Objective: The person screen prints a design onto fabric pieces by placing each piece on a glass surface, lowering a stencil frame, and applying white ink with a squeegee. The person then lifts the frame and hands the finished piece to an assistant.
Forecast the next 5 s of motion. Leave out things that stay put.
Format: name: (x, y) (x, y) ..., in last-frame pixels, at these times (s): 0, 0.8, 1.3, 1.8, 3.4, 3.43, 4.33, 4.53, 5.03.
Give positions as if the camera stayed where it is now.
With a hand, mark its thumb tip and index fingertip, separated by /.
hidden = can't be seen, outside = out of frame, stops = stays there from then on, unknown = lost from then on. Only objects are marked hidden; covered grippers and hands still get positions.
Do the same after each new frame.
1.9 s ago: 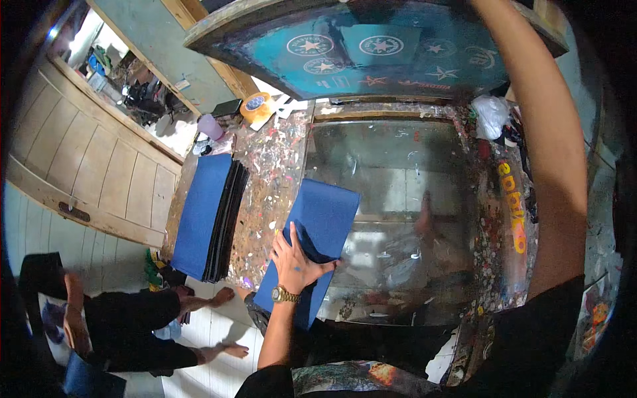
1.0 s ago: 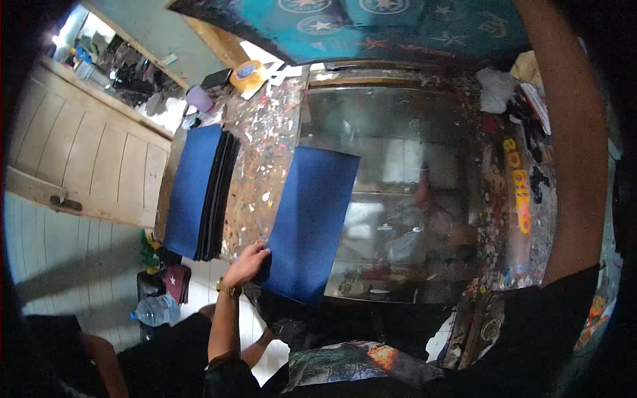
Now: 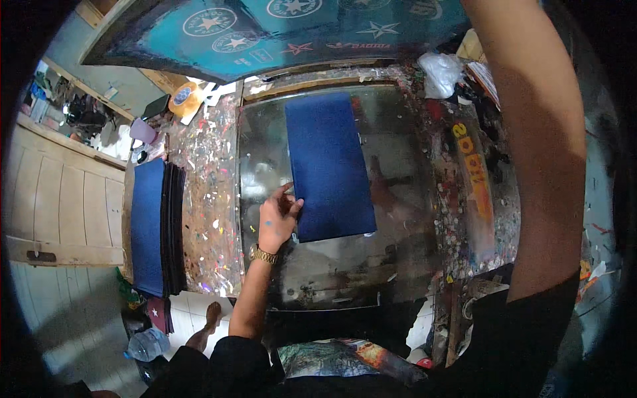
wooden screen printing frame with teal mesh: (294, 25) (289, 23) (287, 19) (289, 8) (333, 172) (331, 173) (334, 168) stops
small squeegee: hidden hidden hidden hidden (329, 219) (325, 214) (321, 185) (326, 162) (325, 241)
blue fabric piece: (329, 166) (312, 164) (305, 162) hidden hidden hidden hidden hidden hidden
left hand: (301, 202)/(293, 186) (298, 201)/(291, 186) (301, 224)/(295, 183) unknown
right hand: outside outside outside outside (327, 227)/(333, 204) (327, 225)/(331, 203) (315, 191)/(325, 174) (317, 175)/(327, 159) (321, 243)/(328, 239)

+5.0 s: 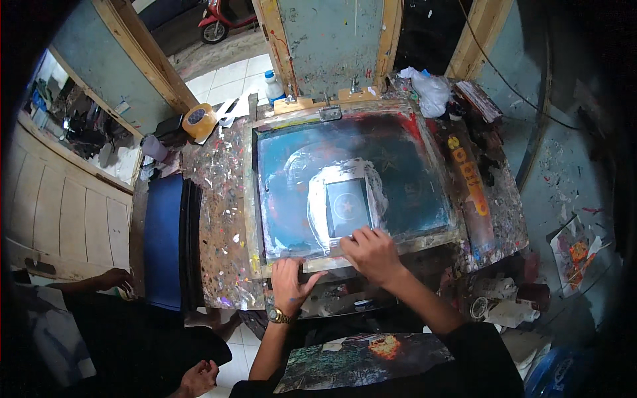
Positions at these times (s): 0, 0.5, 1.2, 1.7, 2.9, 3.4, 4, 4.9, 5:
wooden screen printing frame with teal mesh: (350, 185) (352, 173) (337, 58) (284, 61) (332, 56) (330, 57) (326, 46) (349, 186) (354, 184)
small squeegee: (346, 247) (347, 244) (333, 108) outside hidden hidden hidden (344, 216) (340, 181)
blue fabric piece: hidden hidden (350, 170) (156, 234) (101, 258) hidden hidden hidden hidden
blue fabric piece: hidden hidden hidden (311, 196) (353, 174) (348, 175) (345, 175) hidden hidden
left hand: (323, 274)/(303, 262) (316, 263)/(289, 245) (322, 155)/(313, 144) (131, 219)/(124, 214) (319, 240)/(309, 201) (320, 239)/(311, 201) (319, 238)/(310, 200) (314, 276)/(292, 258) (315, 275)/(293, 258)
right hand: (343, 249)/(349, 244) (346, 260)/(351, 222) (308, 38)/outside (277, 52)/outside (294, 8)/outside (298, 8)/outside (299, 12)/outside (340, 221)/(346, 205) (333, 190)/(339, 176)

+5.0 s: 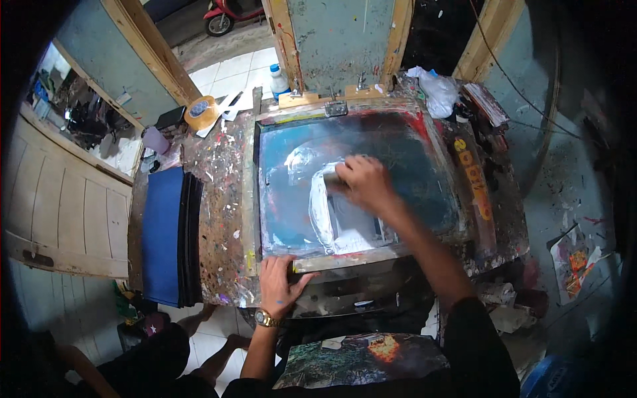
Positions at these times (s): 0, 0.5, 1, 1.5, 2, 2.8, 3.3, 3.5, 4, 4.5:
wooden screen printing frame with teal mesh: (355, 184) (350, 185) (351, 185) (355, 184) (356, 185) (342, 52) (315, 41) (309, 40) (339, 43) (334, 45)
small squeegee: (341, 180) (340, 204) (341, 205) (343, 176) (351, 260) (356, 67) outside outside hidden hidden
blue fabric piece: hidden hidden hidden hidden hidden (350, 177) (148, 225) (152, 256) (169, 236) (169, 236)
blue fabric piece: hidden hidden hidden hidden hidden hidden (333, 185) (333, 185) (347, 179) (346, 178)
left hand: (313, 275)/(292, 258) (312, 275)/(295, 263) (313, 276)/(295, 264) (316, 272)/(296, 261) (310, 272)/(290, 259) (324, 155)/(311, 140) (128, 213)/(117, 209) (124, 232)/(107, 236) (315, 240)/(308, 202) (316, 240)/(307, 204)
right hand: (334, 190)/(341, 175) (337, 204)/(340, 190) (336, 208)/(341, 201) (337, 183)/(343, 171) (349, 268)/(353, 246) (317, 25)/outside outside outside outside outside

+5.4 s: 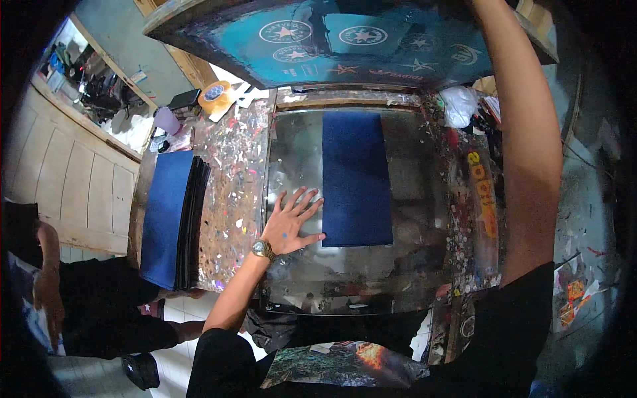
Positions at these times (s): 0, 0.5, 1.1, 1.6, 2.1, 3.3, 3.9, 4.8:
wooden screen printing frame with teal mesh: (353, 42) (352, 42) (358, 42) (362, 43) hidden (371, 129) (364, 185) (362, 183)
small squeegee: hidden hidden hidden hidden hidden (367, 112) (355, 228) (355, 162)
blue fabric piece: (356, 179) (355, 179) (356, 179) (358, 178) (357, 178) (365, 209) hidden hidden
left hand: (323, 237)/(320, 199) (323, 238)/(322, 201) (322, 238)/(321, 199) (323, 234)/(323, 197) (323, 240)/(322, 200) (323, 232)/(285, 174) (314, 272)/(302, 249) (315, 270)/(304, 254)

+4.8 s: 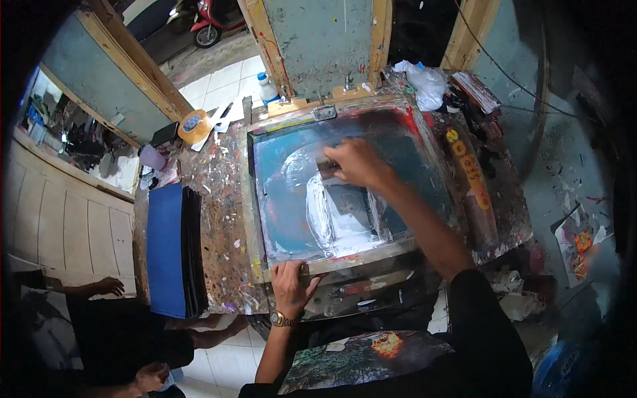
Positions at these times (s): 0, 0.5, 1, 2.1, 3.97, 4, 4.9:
wooden screen printing frame with teal mesh: (344, 184) (347, 184) (348, 188) (288, 57) (301, 51) (302, 49) (346, 185)
small squeegee: (333, 165) (335, 179) (351, 262) hidden hidden hidden (346, 223)
blue fabric piece: hidden hidden hidden (285, 191) (96, 379) (96, 379) hidden
left hand: (317, 276)/(302, 263) (316, 276)/(302, 264) (315, 275)/(298, 262) (270, 173)/(265, 164) (329, 245)/(313, 199) (330, 245)/(314, 199) (314, 276)/(295, 256)
right hand: (330, 174)/(333, 161) (334, 192)/(337, 179) (346, 270)/(350, 250) (284, 29)/outside (279, 9)/outside (281, 8)/outside (354, 232)/(347, 212)

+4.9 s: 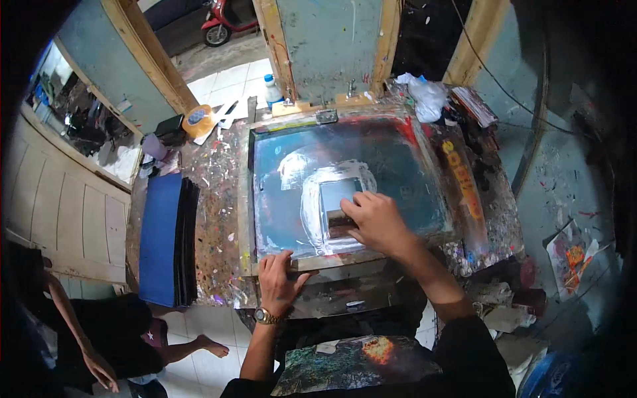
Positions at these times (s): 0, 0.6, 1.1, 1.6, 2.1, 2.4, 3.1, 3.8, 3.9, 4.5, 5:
wooden screen printing frame with teal mesh: (346, 186) (345, 186) (344, 188) (345, 187) (341, 145) (312, 60) (310, 44) (317, 19) (314, 16) (298, 39) (299, 42)
small squeegee: (343, 222) (331, 160) (339, 222) (341, 250) (341, 130) (340, 82) outside outside outside outside outside
blue fabric piece: hidden hidden hidden hidden (344, 209) (333, 183) (195, 205) (183, 246) (174, 257) (107, 317) (107, 317)
left hand: (307, 274)/(290, 251) (310, 275)/(295, 261) (309, 275)/(294, 262) (309, 274)/(295, 261) (295, 197)/(257, 168) (321, 152)/(306, 133) (169, 191)/(170, 195) (180, 222)/(170, 213) (182, 215)/(173, 207) (182, 224)/(173, 218) (175, 221)/(174, 223)
right hand: (350, 232)/(345, 211) (328, 169)/(334, 153) (339, 220)/(340, 211) (341, 253)/(343, 244) (338, 180)/(335, 101) (297, 40)/outside (335, 20)/outside (292, 6)/outside outside outside (321, 0)/outside

